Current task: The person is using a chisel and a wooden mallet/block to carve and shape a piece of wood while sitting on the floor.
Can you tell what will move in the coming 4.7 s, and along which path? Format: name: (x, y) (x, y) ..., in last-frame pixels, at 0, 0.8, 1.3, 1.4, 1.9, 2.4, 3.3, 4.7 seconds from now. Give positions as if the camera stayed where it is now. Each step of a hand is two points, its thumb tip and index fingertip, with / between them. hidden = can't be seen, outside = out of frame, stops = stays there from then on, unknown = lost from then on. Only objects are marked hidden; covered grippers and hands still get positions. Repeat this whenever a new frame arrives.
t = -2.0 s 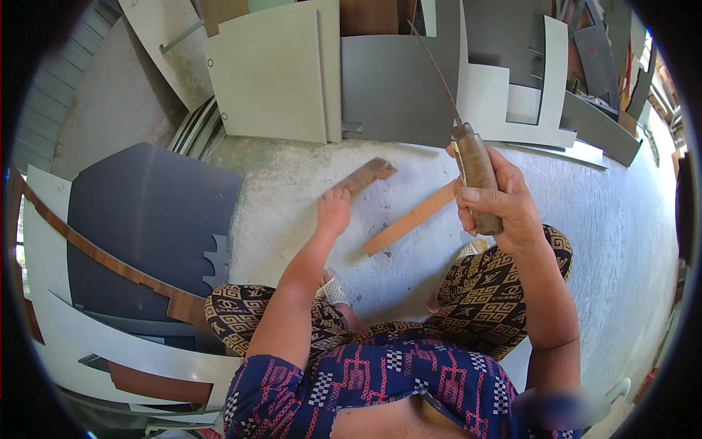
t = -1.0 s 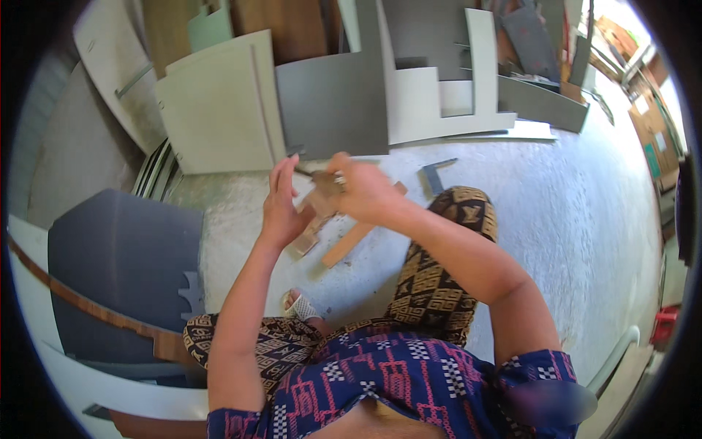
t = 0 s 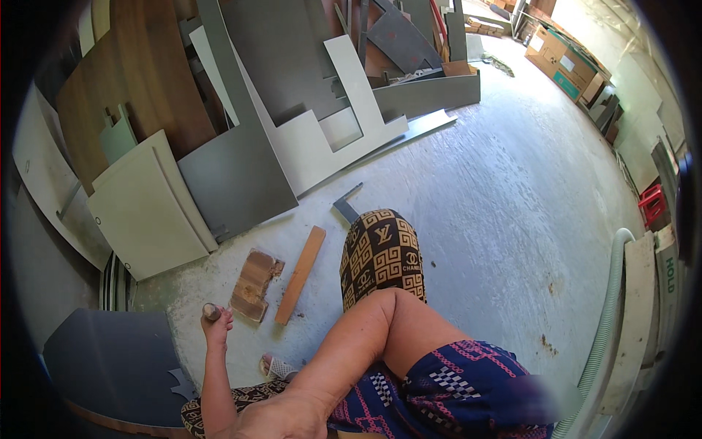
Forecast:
wooden-handled chisel: (212, 314) (215, 299) (219, 307) (218, 302) (210, 284) (225, 278) (239, 265) (239, 263)
long wooden block mallet: (301, 274) (301, 274) (301, 274) (301, 274) (305, 281) (312, 285) (281, 242) (253, 237)
left hand: (229, 308)/(223, 309) (232, 292)/(223, 293) (236, 300)/(229, 301) (233, 296)/(226, 297) (223, 276)/(216, 279) (240, 272)/(234, 273) (248, 269)/(237, 264) (251, 266)/(242, 262)

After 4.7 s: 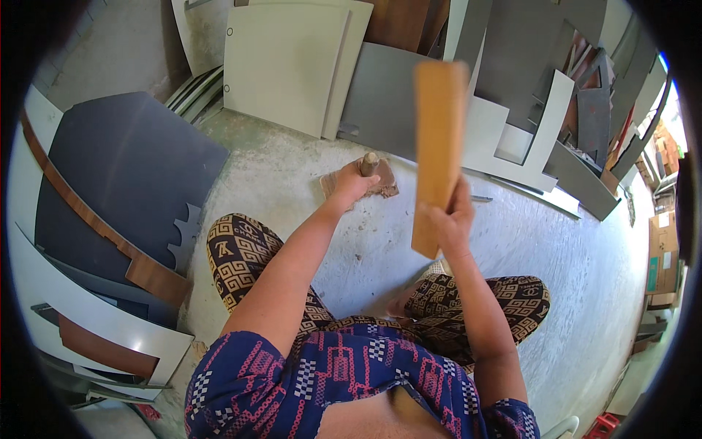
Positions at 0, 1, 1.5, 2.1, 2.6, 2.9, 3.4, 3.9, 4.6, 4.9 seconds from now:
wooden-handled chisel: (369, 166) (360, 170) (360, 168) (356, 166) (346, 167) (341, 169) (344, 176) stops
long wooden block mallet: (438, 162) (397, 186) (400, 187) (413, 207) (412, 215) (411, 217) (414, 218) (364, 160) (380, 163) (377, 189)
left hand: (379, 177)/(369, 167) (375, 180)/(372, 167) (373, 180)/(370, 171) (369, 178)/(361, 171) (364, 175)/(355, 171) (358, 177)/(352, 172) (357, 182)/(351, 175) (358, 185)/(354, 177) stops
right hand: (420, 203)/(437, 173) (410, 220)/(425, 186) (409, 215)/(425, 186) (413, 223)/(422, 191) (411, 219)/(418, 203) (407, 226)/(418, 202) (410, 228)/(419, 202) (397, 209)/(394, 166) (397, 205)/(396, 165) (396, 217)/(392, 181)

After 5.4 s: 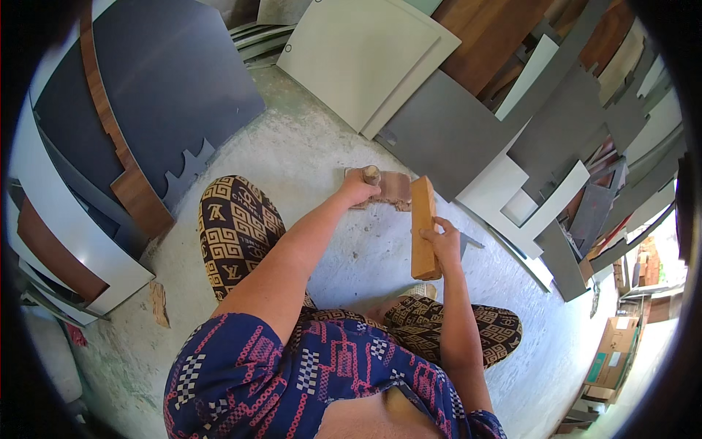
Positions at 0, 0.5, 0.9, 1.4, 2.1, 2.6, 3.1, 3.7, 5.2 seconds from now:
long wooden block mallet: (423, 227) (423, 230) (423, 235) (431, 222) (432, 201) (444, 197) (419, 189) (416, 189) (418, 219)
right hand: (424, 231)/(435, 218) (425, 233)/(430, 224) (422, 244)/(419, 244) (441, 236)/(426, 236) (429, 250)/(430, 214) (435, 241)/(439, 212) (415, 247)/(443, 213) (412, 249)/(440, 215) (413, 253)/(432, 227)

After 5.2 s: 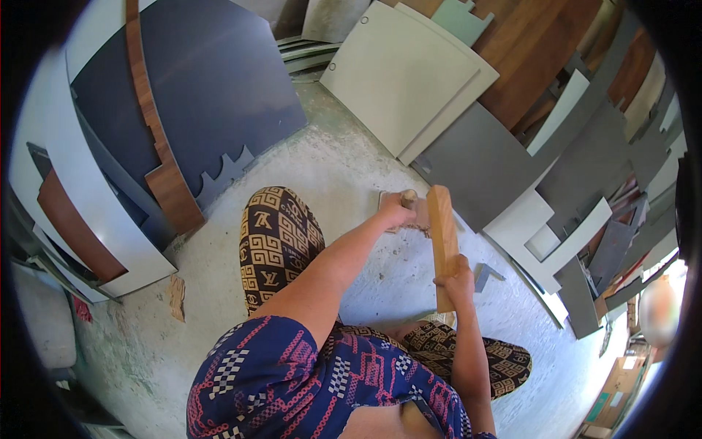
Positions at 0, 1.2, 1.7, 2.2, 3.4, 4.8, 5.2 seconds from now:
wooden-handled chisel: (408, 200) (395, 192) (403, 201) (403, 199) (406, 201) (393, 189) (391, 194)
long wooden block mallet: (444, 246) (433, 259) (432, 256) (431, 254) (455, 222) (438, 256) (439, 257)
right hand: (436, 279)/(457, 255) (428, 290)/(444, 275) (425, 289)/(442, 272) (424, 288)/(441, 272) (443, 267)/(465, 247) (425, 283)/(444, 272) (429, 281)/(444, 269)

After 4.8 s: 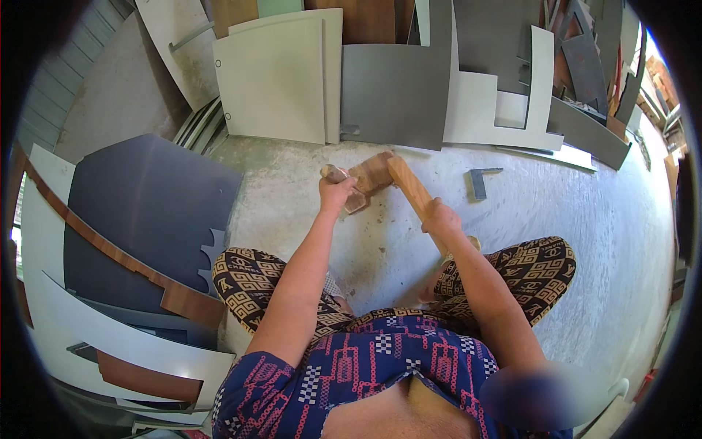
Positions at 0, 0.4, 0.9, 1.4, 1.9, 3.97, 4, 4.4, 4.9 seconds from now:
wooden-handled chisel: (335, 175) (336, 180) (337, 189) (338, 187) (339, 186) (329, 177) (332, 177) (337, 179) (341, 177)
long wooden block mallet: (418, 199) (417, 199) (370, 190) (364, 195) (359, 158) (419, 200) stops
right hand: (423, 229)/(435, 208) (423, 227)/(432, 206) (411, 223)/(409, 193) (404, 230)/(405, 199) (404, 215)/(412, 178) (425, 228)/(436, 210) stops

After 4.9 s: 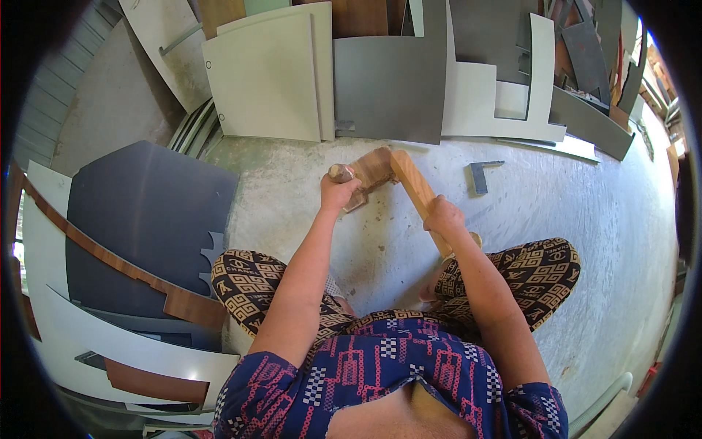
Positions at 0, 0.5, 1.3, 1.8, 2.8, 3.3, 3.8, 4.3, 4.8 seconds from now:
wooden-handled chisel: (341, 173) (340, 176) (314, 165) (248, 172) (235, 163) (260, 134) (263, 131) (268, 126) (265, 137)
long wooden block mallet: (420, 196) (406, 180) (419, 182) (389, 213) stops
left hand: (357, 180)/(351, 173) (357, 181)/(351, 174) (338, 160)/(330, 159) (278, 177)/(267, 164) (260, 172)/(249, 161) (273, 159)/(265, 138) (283, 158)/(272, 145) (281, 157)/(273, 140) (275, 159)/(267, 143)
right hand: (428, 226)/(439, 207) (419, 213)/(428, 189) (420, 199)/(430, 192) (371, 244)/(377, 246) (378, 192)/(376, 189) (384, 190)/(381, 187) (382, 185)/(373, 178) (380, 189)/(369, 181) (369, 215)/(374, 196)

